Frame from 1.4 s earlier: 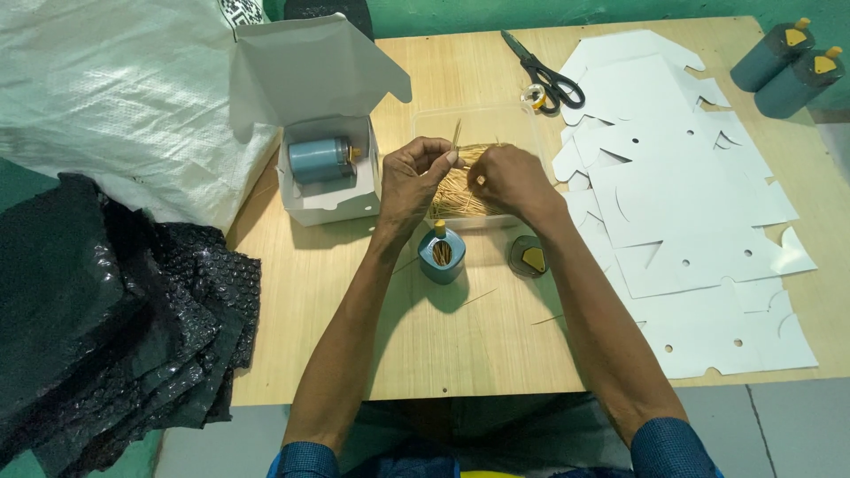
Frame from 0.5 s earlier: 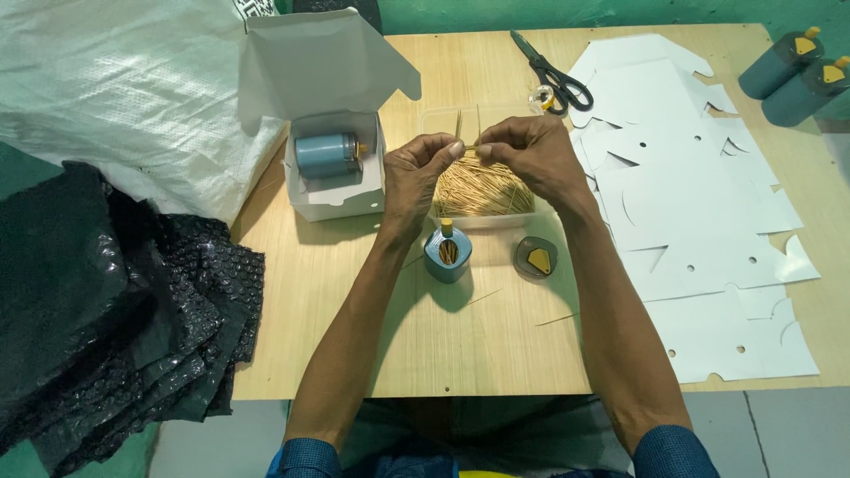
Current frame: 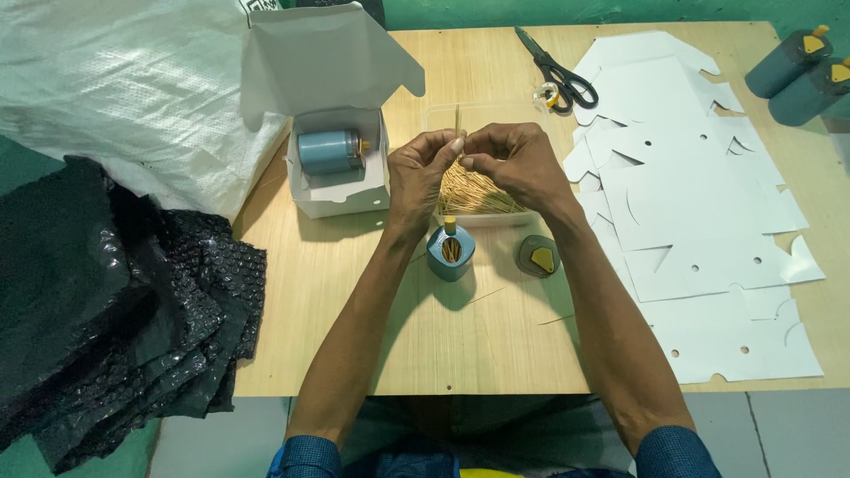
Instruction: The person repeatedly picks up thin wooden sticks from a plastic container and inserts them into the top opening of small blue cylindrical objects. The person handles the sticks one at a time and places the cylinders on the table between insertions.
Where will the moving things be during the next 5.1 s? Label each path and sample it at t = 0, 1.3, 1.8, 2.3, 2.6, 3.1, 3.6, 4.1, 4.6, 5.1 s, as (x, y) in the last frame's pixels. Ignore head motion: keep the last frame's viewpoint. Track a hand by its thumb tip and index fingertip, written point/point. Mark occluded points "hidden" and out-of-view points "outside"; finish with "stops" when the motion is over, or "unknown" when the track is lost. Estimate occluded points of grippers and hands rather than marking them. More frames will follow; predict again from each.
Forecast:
small bunch of wooden toothpicks: (460, 134) (455, 120) (462, 125) (468, 198) (453, 251) (451, 258) hidden hidden hidden hidden
left hand: (465, 140)/(463, 133) (457, 133)/(453, 122) (472, 139)/(470, 128) (463, 218)/(460, 197) (473, 278)/(445, 238) (460, 277)/(444, 241) (459, 277)/(446, 241) (458, 273)/(429, 228) (471, 285)/(431, 232) (455, 192)/(460, 185)
right hand: (461, 163)/(455, 146) (449, 146)/(451, 139) (455, 130)/(461, 112) (469, 192)/(469, 182) (457, 235)/(454, 229) (467, 253)/(450, 255) (466, 252)/(453, 248) (463, 253)/(453, 251) (470, 243)/(457, 233) (511, 200)/(498, 199)

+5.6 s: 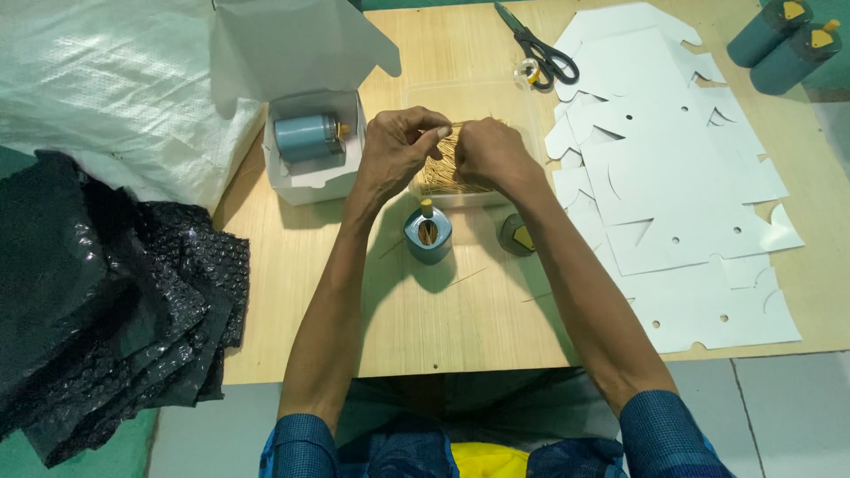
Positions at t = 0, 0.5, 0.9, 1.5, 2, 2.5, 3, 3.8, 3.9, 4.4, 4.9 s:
small bunch of wooden toothpicks: (453, 126) (463, 128) (483, 122) (483, 128) (466, 123) (441, 116) (464, 118) (472, 131) (471, 131) (472, 131) (467, 164)
left hand: (446, 132)/(456, 124) (441, 132)/(445, 118) (487, 153)/(480, 145) (468, 140)/(470, 129) (466, 130)/(461, 120) (456, 117)/(451, 113) (467, 133)/(467, 125) (475, 147)/(475, 137) (477, 146)/(477, 136) (477, 148)/(477, 139) (468, 177)/(471, 161)
right hand: (465, 173)/(458, 169) (478, 140)/(472, 133) (479, 120)/(483, 122) (499, 131)/(505, 114) (467, 147)/(477, 115) (459, 160)/(466, 108) (481, 132)/(489, 102) (482, 132)/(491, 106) (482, 130)/(491, 105) (480, 133)/(488, 110) (469, 153)/(469, 139)

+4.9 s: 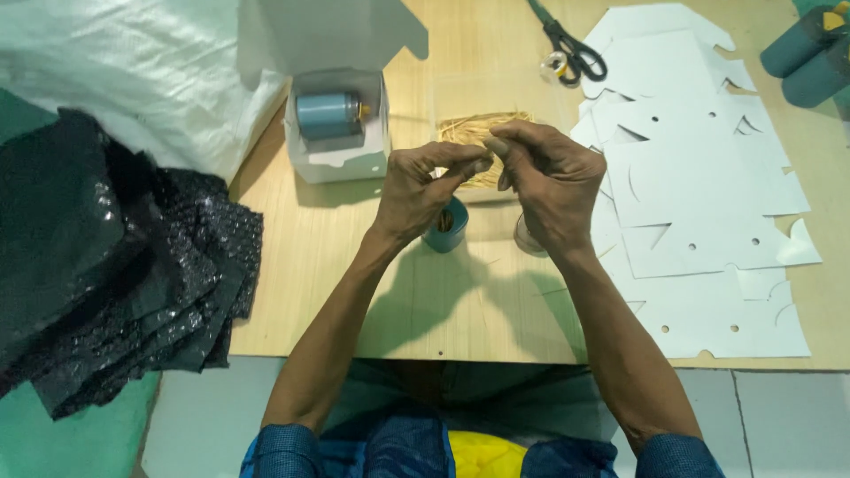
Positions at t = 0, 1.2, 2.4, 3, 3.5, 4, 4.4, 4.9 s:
small bunch of wooden toothpicks: hidden hidden hidden (519, 104) (518, 105) (503, 103) (492, 106) (492, 96)
left hand: (488, 166)/(492, 149) (468, 244)/(444, 175) (445, 129)/(453, 141) (514, 126)/(516, 128) (511, 117)/(510, 119) (500, 101)/(501, 102) (500, 98)/(495, 104) (495, 90)/(490, 82)
right hand: (491, 140)/(494, 126) (450, 244)/(442, 221) (480, 154)/(485, 151) (512, 106)/(520, 103) (520, 94)/(520, 92) (500, 108)/(520, 89) (492, 127)/(505, 85) (489, 111)/(506, 105)

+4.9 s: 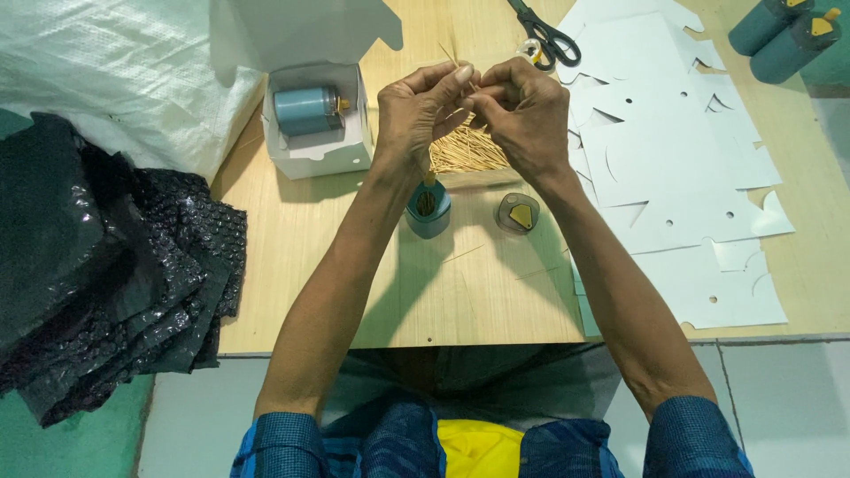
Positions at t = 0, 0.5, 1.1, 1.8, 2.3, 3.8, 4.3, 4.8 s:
small bunch of wooden toothpicks: (466, 80) (467, 78) (466, 90) (465, 88) (458, 91) (426, 194) hidden hidden
left hand: (469, 74)/(464, 67) (472, 94)/(470, 86) (470, 107)/(464, 101) (466, 110)/(463, 100) (459, 113)/(459, 101) (415, 183)/(431, 169) (425, 185)/(434, 168) (443, 122)/(456, 107)
right hand: (464, 95)/(480, 88) (459, 82)/(461, 74) (470, 85)/(476, 84) (466, 87)/(466, 86) (461, 89)/(459, 83) (440, 205)/(428, 197) (436, 210)/(430, 205) (490, 121)/(482, 116)

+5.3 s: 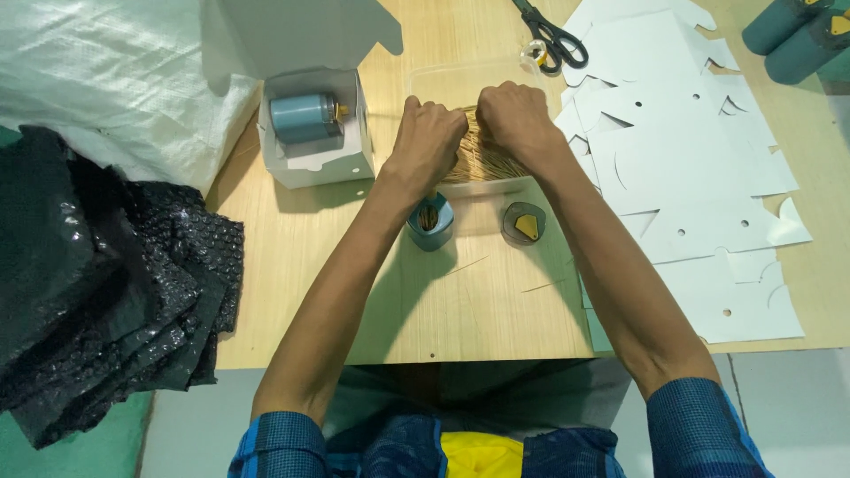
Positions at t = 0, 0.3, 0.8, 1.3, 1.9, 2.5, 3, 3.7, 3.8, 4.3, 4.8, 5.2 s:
small bunch of wooden toothpicks: hidden hidden (487, 108) (473, 92) (447, 91) (464, 86) (479, 92) (477, 95) (475, 94) (461, 92) stops
left hand: (437, 138)/(449, 142) (444, 137)/(459, 137) (497, 101)/(491, 107) (469, 71)/(468, 80) (453, 85)/(453, 86) (451, 89)/(448, 84) (487, 90)/(478, 85) (487, 102)/(485, 99) (480, 99)/(479, 96) (464, 91)/(467, 87) (473, 99)/(477, 91) (468, 99)/(469, 86)
right hand: (492, 129)/(496, 131) (478, 134)/(482, 130) (492, 106)/(484, 108) (482, 103)/(478, 101) (490, 152)/(481, 158) (499, 104)/(498, 97) (489, 113)/(487, 106) (475, 73)/(478, 64) (471, 74)/(474, 60) (465, 138)/(485, 49) (473, 126)/(482, 49) (463, 134)/(493, 41)

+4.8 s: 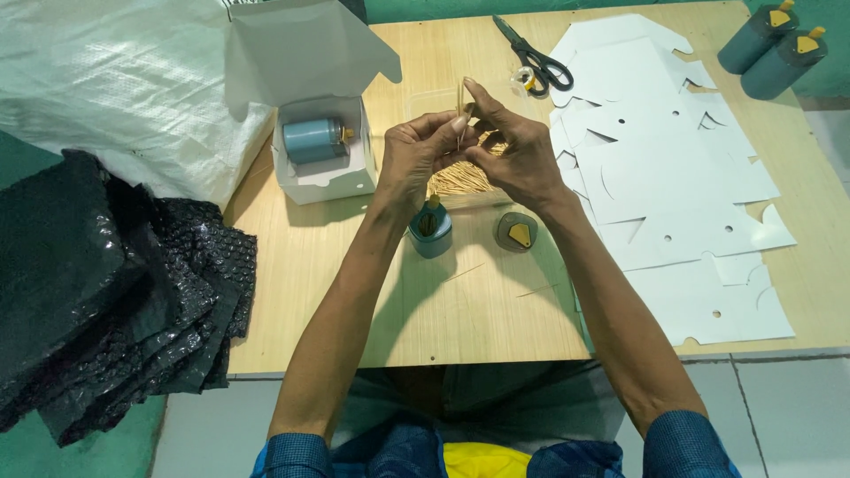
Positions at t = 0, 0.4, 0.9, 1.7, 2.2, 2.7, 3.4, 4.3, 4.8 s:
small bunch of wooden toothpicks: (461, 114) (455, 115) (465, 119) (468, 131) (468, 131) (460, 133) (437, 199) hidden hidden
left hand: (464, 124)/(468, 117) (459, 124)/(461, 113) (467, 136)/(469, 121) (474, 143)/(469, 142) (472, 145)/(468, 140) (463, 146)/(460, 141) (441, 202)/(439, 193) (447, 240)/(426, 195) (452, 240)/(413, 186)
right hand: (466, 148)/(470, 80) (457, 155)/(479, 74) (482, 116)/(477, 97) (472, 127)/(480, 121) (470, 128)/(473, 122) (463, 133)/(467, 120) (434, 185)/(436, 180) (430, 224)/(418, 214) (436, 227)/(423, 216)

